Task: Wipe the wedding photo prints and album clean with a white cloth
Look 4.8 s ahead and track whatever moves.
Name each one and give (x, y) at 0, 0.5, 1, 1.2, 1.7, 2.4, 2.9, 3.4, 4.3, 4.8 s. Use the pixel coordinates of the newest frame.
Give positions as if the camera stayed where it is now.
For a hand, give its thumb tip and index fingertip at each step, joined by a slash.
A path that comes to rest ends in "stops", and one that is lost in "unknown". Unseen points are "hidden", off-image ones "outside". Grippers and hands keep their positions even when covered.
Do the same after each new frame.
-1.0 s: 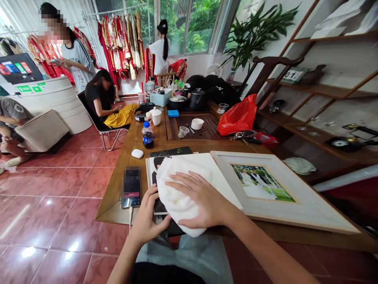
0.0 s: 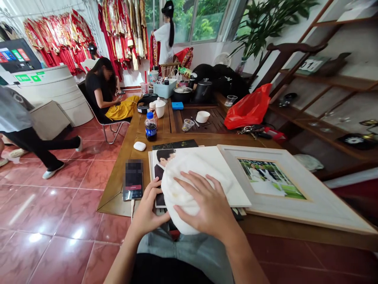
white cloth: (192, 188) (224, 189) (191, 187) (213, 186) (198, 179) (219, 178) (206, 175) (194, 171) (178, 158) (202, 160)
right hand: (176, 205)/(171, 179) (211, 195)/(208, 176) (178, 198)/(173, 176) (200, 191)/(197, 173) (183, 186)/(182, 169) (202, 176)/(202, 161) (193, 173)/(191, 161) (176, 175)/(178, 156) (155, 167)/(161, 146) (179, 165)/(184, 144)

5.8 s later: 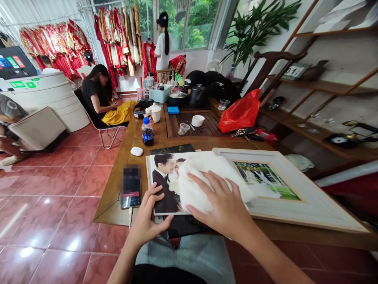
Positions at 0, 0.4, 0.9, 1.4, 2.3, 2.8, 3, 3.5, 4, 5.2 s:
white cloth: (211, 186) (206, 174) (195, 160) (184, 163) (189, 188) (230, 191) (227, 185) (213, 158) (205, 161) (201, 186)
right hand: (191, 201)/(190, 176) (184, 181)/(186, 160) (172, 164)/(176, 147) (165, 177)/(167, 156) (170, 206)/(172, 180) (207, 195)/(212, 173) (201, 184)/(208, 165) (190, 157)/(197, 143) (183, 162)/(188, 146) (179, 203)/(179, 176)

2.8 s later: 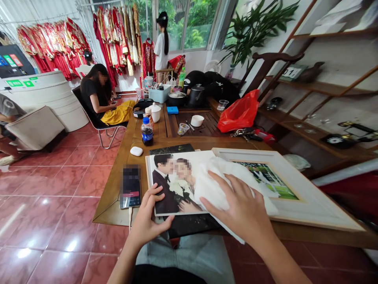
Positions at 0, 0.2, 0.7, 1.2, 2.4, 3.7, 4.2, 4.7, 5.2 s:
white cloth: (229, 191) (227, 185) (212, 158) (205, 161) (201, 186) (172, 161) (180, 165) (196, 183) (192, 190)
right hand: (206, 194)/(211, 173) (201, 184)/(207, 164) (190, 157)/(197, 143) (183, 162)/(188, 146) (179, 203)/(179, 175) (153, 177)/(154, 155) (162, 182)/(162, 159) (176, 206)/(175, 178) (169, 209)/(172, 181)

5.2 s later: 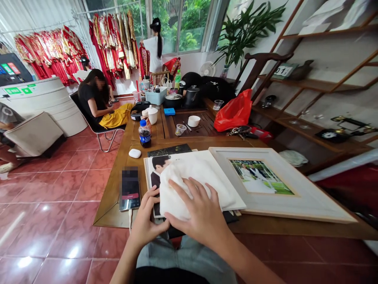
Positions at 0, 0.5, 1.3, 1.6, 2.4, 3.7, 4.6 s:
white cloth: (190, 189) (229, 194) (205, 156) (199, 157) (216, 186) (181, 156) (199, 188)
right hand: (168, 210)/(170, 182) (207, 203)/(210, 179) (186, 156)/(190, 143) (179, 160)/(182, 145) (197, 206)/(196, 181) (160, 160)/(164, 144) (179, 212)/(178, 183)

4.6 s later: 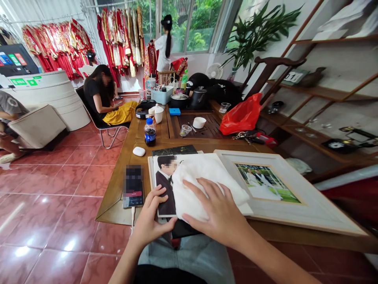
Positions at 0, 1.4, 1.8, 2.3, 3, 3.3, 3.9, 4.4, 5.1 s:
white cloth: (206, 189) (174, 152) (173, 159) (195, 166) (206, 169) (178, 161) (216, 164) (236, 193) (198, 187)
right hand: (184, 213)/(183, 183) (152, 161)/(157, 144) (153, 172)/(155, 152) (176, 181)/(177, 159) (185, 178)/(185, 157) (160, 179)/(160, 157) (197, 168)/(198, 150) (217, 202)/(216, 177) (178, 212)/(175, 183)

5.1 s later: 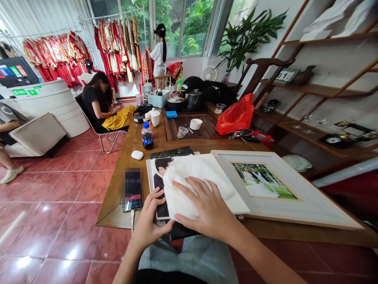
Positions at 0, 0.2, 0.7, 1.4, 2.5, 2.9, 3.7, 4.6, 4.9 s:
white cloth: (195, 188) (205, 187) (216, 184) (204, 177) (187, 166) (211, 168) (176, 165) (228, 184) (230, 190)
right hand: (177, 213)/(173, 184) (189, 208)/(186, 182) (197, 195)/(196, 173) (187, 191)/(184, 169) (170, 181)/(170, 161) (193, 176)/(193, 157) (156, 178)/(159, 157) (206, 194)/(204, 172) (209, 200)/(208, 176)

